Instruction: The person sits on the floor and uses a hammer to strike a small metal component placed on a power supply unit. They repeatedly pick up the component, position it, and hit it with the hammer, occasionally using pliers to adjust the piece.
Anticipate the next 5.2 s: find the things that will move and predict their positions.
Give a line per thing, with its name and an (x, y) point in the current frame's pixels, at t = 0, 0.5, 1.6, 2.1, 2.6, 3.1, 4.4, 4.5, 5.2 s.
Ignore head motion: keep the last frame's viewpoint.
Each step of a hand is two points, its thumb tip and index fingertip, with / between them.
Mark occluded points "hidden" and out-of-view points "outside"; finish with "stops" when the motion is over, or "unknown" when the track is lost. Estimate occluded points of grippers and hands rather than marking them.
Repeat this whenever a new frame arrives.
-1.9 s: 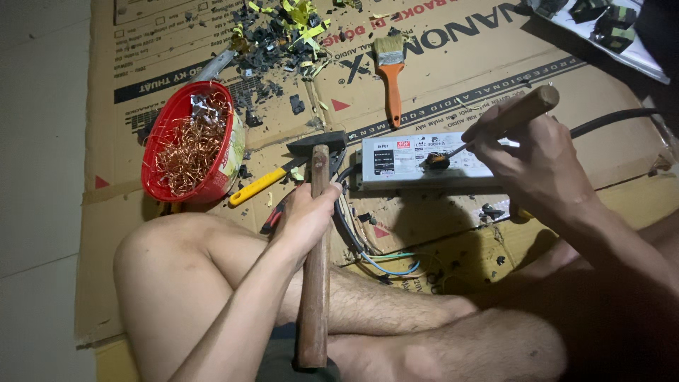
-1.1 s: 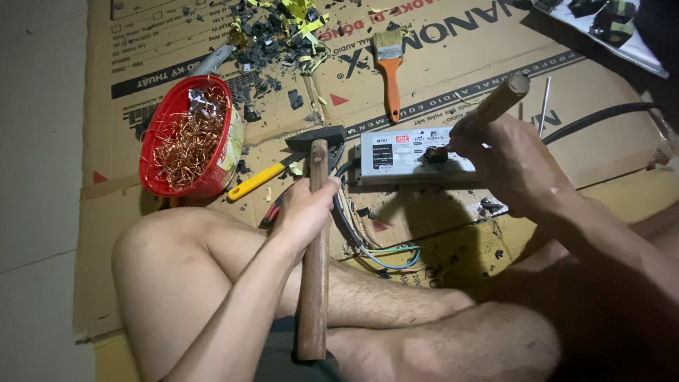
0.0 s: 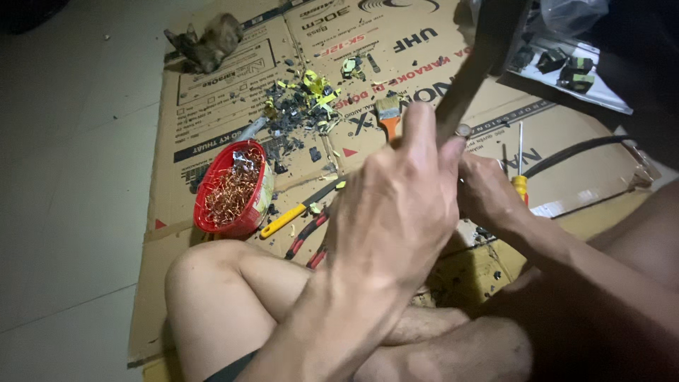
wooden-handled hammer: (446, 119) (435, 141) (316, 184) (287, 212) (284, 239) stops
wooden-handled screwdriver: (462, 143) (451, 147) (470, 154) (453, 164) (454, 166) (472, 153) (470, 151) (467, 152) (462, 154)
small black transformer with copper coil: hidden hidden hidden hidden (332, 151) (412, 192) (420, 193) stops
left hand: (448, 151)/(430, 150) (435, 166)/(422, 168) (336, 191)/(328, 196) (305, 169)/(296, 154) (340, 162)/(336, 155) (415, 196)/(413, 184) (417, 201)/(420, 188) (415, 201)/(418, 187) (419, 204)/(413, 188)
right hand: (451, 180)/(447, 185) (444, 190)/(445, 187) (438, 173)/(447, 176) (426, 182)/(433, 189) (434, 182)/(437, 192) (441, 170)/(442, 179) (435, 169)/(447, 175) (435, 169)/(447, 174) (431, 175)/(442, 178)

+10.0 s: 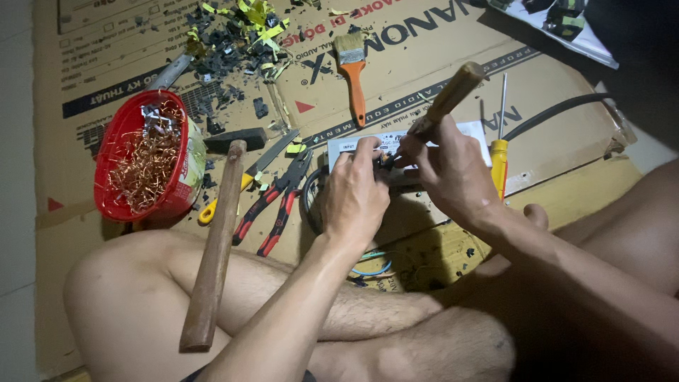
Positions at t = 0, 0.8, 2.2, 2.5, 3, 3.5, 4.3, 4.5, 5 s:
wooden-handled hammer: (222, 225) (222, 225) (217, 213) (225, 220) (299, 149) (311, 156) (295, 224) (311, 210) (311, 210)
wooden-handled screwdriver: (435, 112) (413, 113) (395, 116) (396, 117) (395, 119) (459, 108) (511, 114) (531, 119) (521, 115)
small black transformer with copper coil: (383, 162) (384, 164) (385, 166) (385, 166) (385, 166) hidden hidden hidden (407, 167)
left hand: (372, 183)/(378, 150) (372, 186)/(378, 153) (262, 197)/(218, 187) (253, 202)/(248, 204) (317, 157)/(306, 157) (330, 176)/(312, 187) (311, 201)/(292, 179) (395, 203)/(370, 182) (411, 182)/(403, 169)
right hand: (410, 147)/(417, 142) (406, 143)/(406, 139) (391, 152)/(393, 143) (395, 150)/(399, 140) (397, 148)/(391, 138) (438, 135)/(430, 134) (465, 124)/(465, 129) (484, 120)/(485, 135) (479, 121)/(474, 130)

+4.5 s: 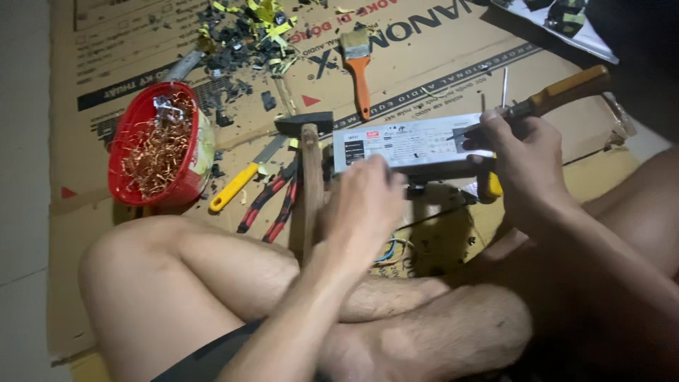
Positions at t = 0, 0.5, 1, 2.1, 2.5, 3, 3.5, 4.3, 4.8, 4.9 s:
wooden-handled hammer: (313, 202) (313, 202) (313, 202) (313, 202) (313, 202) (313, 202) (315, 209) (328, 144) (344, 74) (345, 171)
wooden-handled screwdriver: (528, 106) (518, 102) (446, 95) (422, 94) (409, 98) (399, 101) (405, 101) (406, 100) (410, 94) (404, 103)
small black transformer with copper coil: hidden (408, 155) (389, 145) (389, 145) (390, 146) (391, 148) (391, 148) hidden hidden hidden
left hand: (396, 189)/(372, 170) (412, 170)/(404, 157) (384, 156)/(390, 135) (382, 158)/(389, 137) (378, 157)/(386, 140) (361, 156)/(363, 136) (324, 172)/(313, 196) (346, 158)/(338, 175) (367, 137)/(352, 130) (359, 173)/(346, 155)
right hand: (482, 107)/(484, 124) (477, 108)/(473, 118) (413, 111)/(416, 119) (413, 120)/(408, 124) (404, 121)/(408, 125) (396, 127)/(403, 121) (398, 128)/(408, 127) (409, 132)/(412, 131) (412, 130)/(414, 127) (401, 121)/(408, 129)

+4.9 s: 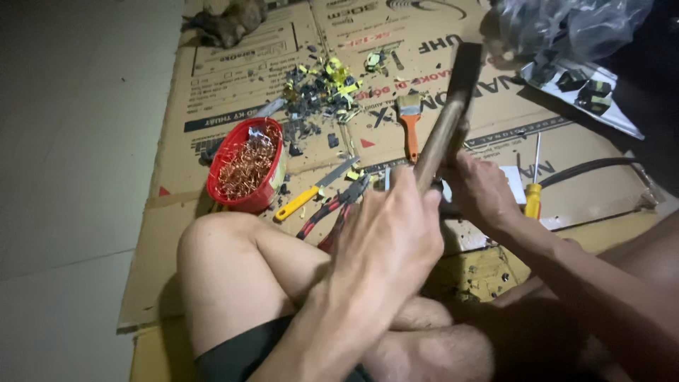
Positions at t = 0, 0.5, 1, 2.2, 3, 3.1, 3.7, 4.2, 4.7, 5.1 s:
wooden-handled hammer: (428, 170) (443, 133) (420, 159) (414, 170) (414, 183) (412, 183) (433, 162) (461, 105) (441, 161) (435, 143)
wooden-handled screwdriver: (454, 151) (458, 147) (466, 149) (467, 148) (468, 148) (466, 148) (458, 145) stops
left hand: (435, 175)/(422, 166) (457, 159)/(439, 163) (437, 180)/(414, 194) (430, 189)/(410, 206) (430, 198)/(409, 211) (430, 198)/(408, 211) (441, 194)/(419, 197) (459, 160)/(442, 172) (441, 188)/(430, 193) (445, 171)/(435, 180)
right hand: (450, 165)/(456, 172) (467, 180)/(463, 176) (455, 167)/(459, 179) (452, 166)/(450, 175) (447, 174)/(444, 177) (447, 169)/(446, 179) (443, 182)/(454, 175) (455, 161)/(459, 173) (454, 175)/(454, 173) (458, 184)/(455, 177)

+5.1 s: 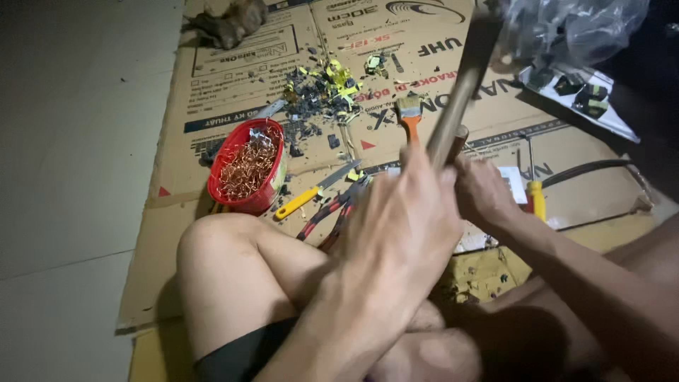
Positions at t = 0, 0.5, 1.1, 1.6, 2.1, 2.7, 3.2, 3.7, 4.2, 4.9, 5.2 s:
wooden-handled hammer: (439, 146) hidden (442, 183) (379, 129) (362, 184) (380, 187) stops
wooden-handled screwdriver: (454, 152) hidden hidden (483, 158) (501, 168) (499, 167) (451, 162) stops
small black transformer with copper coil: hidden hidden hidden (440, 187) (441, 189) (429, 190) (436, 205) (435, 211) (440, 199) (438, 213) (434, 213)
left hand: (445, 174)/(435, 183) (485, 106)/(466, 122) (441, 206)/(430, 213) (405, 136)/(398, 157) (374, 183)/(364, 166) (434, 201)/(429, 186) (444, 216)/(442, 205) (444, 217)/(439, 209) (431, 197)/(429, 190) (435, 215)/(432, 214) (433, 211)/(435, 216)
right hand: (455, 188)/(453, 180) (456, 180)/(453, 180) (458, 180)/(456, 184) (458, 174)/(455, 174) (469, 173)/(464, 174) (480, 173)/(471, 180) (446, 196)/(441, 206) (449, 208)/(445, 209) (458, 200)/(440, 204) (442, 209)/(438, 215) (431, 217)/(436, 202)

